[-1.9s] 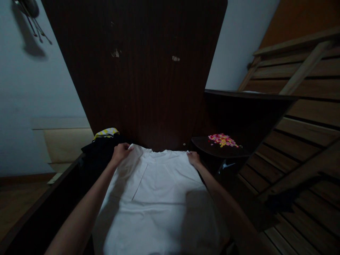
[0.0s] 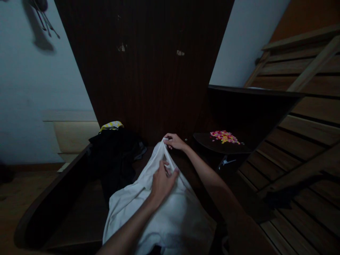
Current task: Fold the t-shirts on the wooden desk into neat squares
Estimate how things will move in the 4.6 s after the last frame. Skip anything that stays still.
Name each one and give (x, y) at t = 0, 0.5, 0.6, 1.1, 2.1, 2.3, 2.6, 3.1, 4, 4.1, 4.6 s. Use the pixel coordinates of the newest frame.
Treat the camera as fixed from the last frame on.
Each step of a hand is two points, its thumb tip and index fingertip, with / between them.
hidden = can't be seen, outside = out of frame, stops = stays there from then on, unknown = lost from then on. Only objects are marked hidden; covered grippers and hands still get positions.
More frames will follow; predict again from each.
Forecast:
white t-shirt: (157, 211) (149, 207) (145, 207) (151, 204) (157, 200) (161, 209) (149, 202) (154, 200) (132, 184) (131, 181) (144, 177)
left hand: (175, 169)/(169, 165) (174, 185)/(171, 175) (167, 185)/(166, 176) (147, 176)/(147, 178) (149, 165)/(148, 165) (172, 179)/(163, 184) (173, 180)/(169, 175) (147, 164)/(148, 166) (129, 140)/(130, 141) (130, 138)/(133, 139) (148, 153)/(148, 154)
right hand: (162, 142)/(164, 141) (164, 140)/(166, 140) (164, 140)/(167, 139) (168, 139)/(169, 139) (176, 130)/(178, 132) (174, 131)/(176, 132) (175, 131)/(176, 132) (178, 133)/(180, 135) (185, 142)/(186, 146) (186, 142)/(187, 146) (183, 146)/(184, 148)

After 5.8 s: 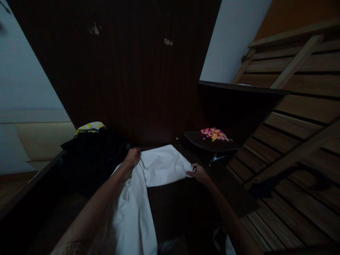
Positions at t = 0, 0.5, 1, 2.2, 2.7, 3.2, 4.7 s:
white t-shirt: (139, 186) (139, 185) (140, 184) (123, 186) (123, 187) (120, 179) hidden
left hand: (138, 155)/(140, 155) (137, 155)/(140, 155) (139, 154)/(141, 155) (86, 199)/(89, 198) (102, 209)/(100, 209) (73, 177)/(79, 172) unknown
right hand: (187, 172)/(190, 168) (193, 169)/(192, 163) (181, 171)/(182, 163) (163, 167)/(163, 159) (163, 167)/(163, 159) (165, 169)/(164, 161) unknown

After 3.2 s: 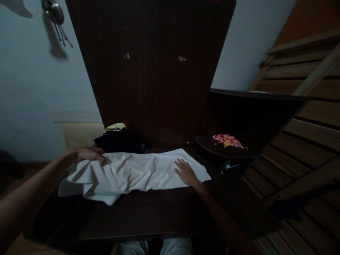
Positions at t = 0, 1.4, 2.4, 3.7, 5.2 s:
white t-shirt: (135, 172) hidden (147, 169) (147, 171) (148, 174)

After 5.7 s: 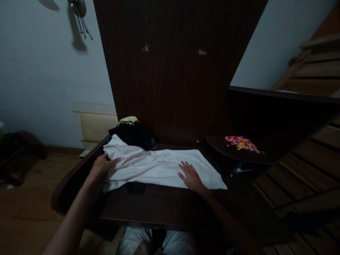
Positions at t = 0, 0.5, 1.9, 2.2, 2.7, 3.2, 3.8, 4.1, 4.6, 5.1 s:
right hand: (179, 174)/(178, 166) (179, 174)/(177, 166) (168, 157)/(165, 158) (169, 159)/(166, 159) (167, 157)/(167, 157) (167, 152)/(165, 151) (165, 154)/(163, 154) (166, 156)/(164, 155) stops

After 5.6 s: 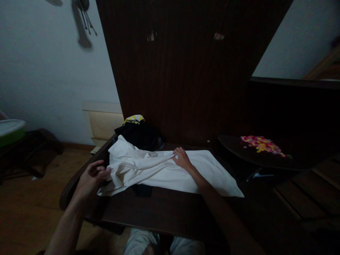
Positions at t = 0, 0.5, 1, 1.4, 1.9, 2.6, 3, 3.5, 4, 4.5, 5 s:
left hand: (111, 168)/(104, 163) (105, 169)/(102, 166) (121, 140)/(119, 141) (121, 155)/(119, 155) (119, 156)/(117, 158) (120, 197)/(120, 194) (122, 199)/(128, 196) (127, 198)/(130, 200) (120, 192)/(124, 189) (123, 158)/(124, 160) (131, 161)/(129, 163)
right hand: (174, 156)/(173, 156) (174, 156)/(173, 156) (174, 156)/(173, 156) (174, 156)/(173, 156) (174, 156)/(173, 156) (173, 157)/(171, 156) (145, 172)/(138, 162) (143, 163)/(140, 163) (144, 139)/(144, 142) (144, 153)/(144, 153) (150, 162)/(148, 162)

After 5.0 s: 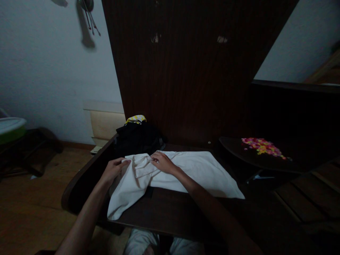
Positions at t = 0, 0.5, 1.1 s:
left hand: (132, 161)/(130, 163) (116, 155)/(113, 154) (120, 155)/(117, 154)
right hand: (151, 162)/(149, 163) (176, 153)/(172, 151) (177, 154)/(176, 154)

